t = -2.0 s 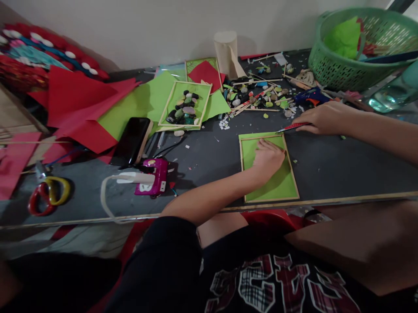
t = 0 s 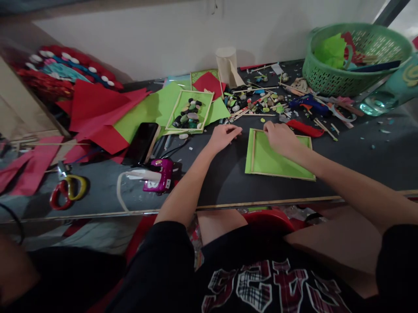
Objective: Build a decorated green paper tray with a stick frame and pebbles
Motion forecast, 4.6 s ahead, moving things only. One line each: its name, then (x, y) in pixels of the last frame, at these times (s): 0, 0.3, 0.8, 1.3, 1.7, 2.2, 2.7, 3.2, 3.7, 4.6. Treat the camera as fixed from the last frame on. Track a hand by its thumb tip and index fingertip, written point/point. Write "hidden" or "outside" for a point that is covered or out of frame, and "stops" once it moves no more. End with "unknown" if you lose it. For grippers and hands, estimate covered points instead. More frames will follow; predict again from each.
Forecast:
green paper tray with stick frame: (280, 155) (272, 149) (275, 148) (275, 149) (275, 153) stops
narrow green paper strip: (248, 151) (241, 145) (239, 142) (225, 137) (229, 137) (245, 132) (249, 128) (253, 128) (246, 128) (253, 128)
left hand: (240, 130)/(242, 133) (245, 131)/(244, 136) (244, 125)/(241, 131) (230, 109)/(227, 121) (237, 112)/(234, 123) (250, 124)/(247, 128) (255, 129)/(251, 133) (257, 132)/(253, 133) (252, 125)/(247, 132) (247, 123)/(245, 126)
right hand: (269, 131)/(265, 132) (260, 126)/(252, 122) (264, 125)/(256, 122) (265, 124)/(257, 121) (254, 138)/(246, 130) (248, 150)/(246, 151) (253, 135)/(254, 137) (252, 134)/(256, 132) (250, 137)/(253, 140) (260, 129)/(259, 133)

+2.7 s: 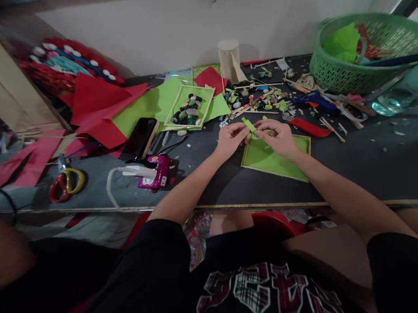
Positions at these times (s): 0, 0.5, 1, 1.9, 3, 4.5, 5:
narrow green paper strip: (250, 126) (254, 126) (247, 126) (255, 126) (256, 129) (259, 136) (257, 137)
left hand: (256, 127)/(252, 131) (258, 131)/(254, 132) (253, 123)/(247, 130) (247, 121)/(246, 124) (249, 122)/(249, 124) (251, 127)/(251, 129) (249, 126)/(248, 130)
right hand: (253, 133)/(255, 136) (252, 132)/(257, 131) (250, 136)/(254, 139) (261, 127)/(261, 132) (264, 132)/(263, 135) unknown

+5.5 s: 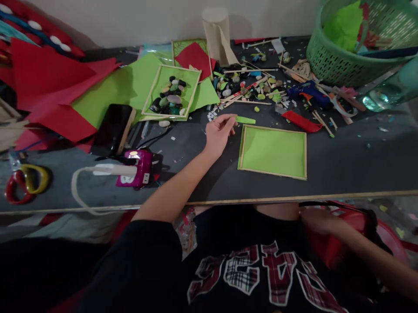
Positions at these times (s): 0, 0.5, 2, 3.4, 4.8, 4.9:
green paper tray with stick frame: (273, 151) (273, 151) (265, 151) (257, 150) (254, 147) (255, 145)
narrow green paper strip: (246, 120) (247, 120) hidden (350, 168) stops
left hand: (239, 114)/(238, 116) (240, 111)/(237, 114) (242, 123)/(245, 122) (233, 127)/(238, 126) (230, 131)/(234, 126) (230, 131)/(234, 127)

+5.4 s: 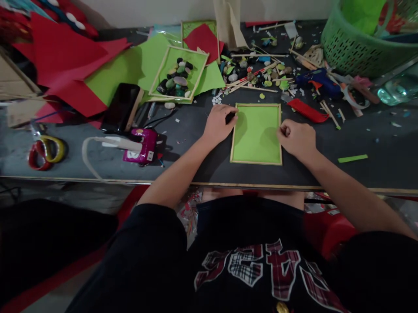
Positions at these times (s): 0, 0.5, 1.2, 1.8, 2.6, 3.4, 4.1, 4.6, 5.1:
green paper tray with stick frame: (257, 133) (259, 132) (272, 131) (266, 134) (263, 138) (267, 139) (271, 140) stops
red utility knife: (308, 111) (308, 111) (308, 111) (308, 107) (336, 114) stops
blue glue gun: (318, 82) (318, 82) (318, 82) (318, 82) (318, 82) (315, 82) (277, 33) (266, 58) (265, 67)
left hand: (234, 117)/(237, 114) (236, 117)/(238, 113) (250, 120)/(251, 113) (245, 108)/(251, 106) (252, 112)/(255, 106) (255, 120)/(257, 114) (257, 123)/(258, 124) (256, 124)/(257, 125) (258, 124)/(261, 123)
right hand: (279, 132)/(282, 136) (280, 127)/(283, 132) (290, 115)/(294, 124) (298, 109)/(303, 106) (284, 115)/(282, 114) (324, 92)/(331, 86) (291, 40)/(290, 39) (290, 40)/(287, 49) (320, 79)/(325, 66)

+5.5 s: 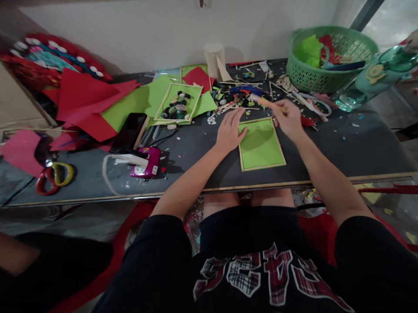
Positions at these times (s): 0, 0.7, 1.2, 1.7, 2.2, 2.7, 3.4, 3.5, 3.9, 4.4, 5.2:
peach-orange pen: (266, 103) (265, 130) (273, 114) (264, 113) (262, 113) (266, 112) (264, 115) (265, 115) (266, 114) (269, 112) (271, 110)
left hand: (248, 127)/(247, 113) (257, 137)/(250, 136) (244, 128)/(239, 121) (237, 129)/(237, 130) stops
right hand: (269, 103)/(272, 106) (251, 128)/(260, 133) (261, 104)/(264, 115) (252, 119)/(259, 120) (250, 116)/(257, 119) (253, 117)/(260, 118) (252, 123)/(259, 122) (254, 123)/(261, 121) (254, 121)/(260, 121) (257, 118)/(264, 117) (256, 112)/(263, 115)

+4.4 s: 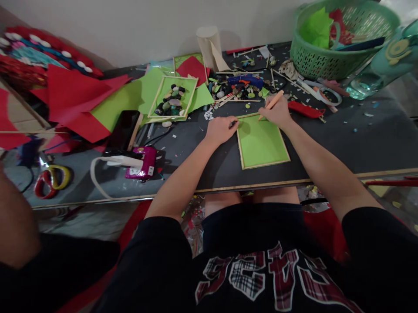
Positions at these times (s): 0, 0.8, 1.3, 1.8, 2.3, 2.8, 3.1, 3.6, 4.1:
right hand: (258, 111)/(266, 109) (257, 104)/(265, 107) (248, 113)/(260, 115) (254, 112)/(262, 112) (251, 113)/(260, 114) (255, 112)/(262, 113) (256, 113)/(262, 113) (253, 109)/(261, 111) (247, 113)/(258, 114)

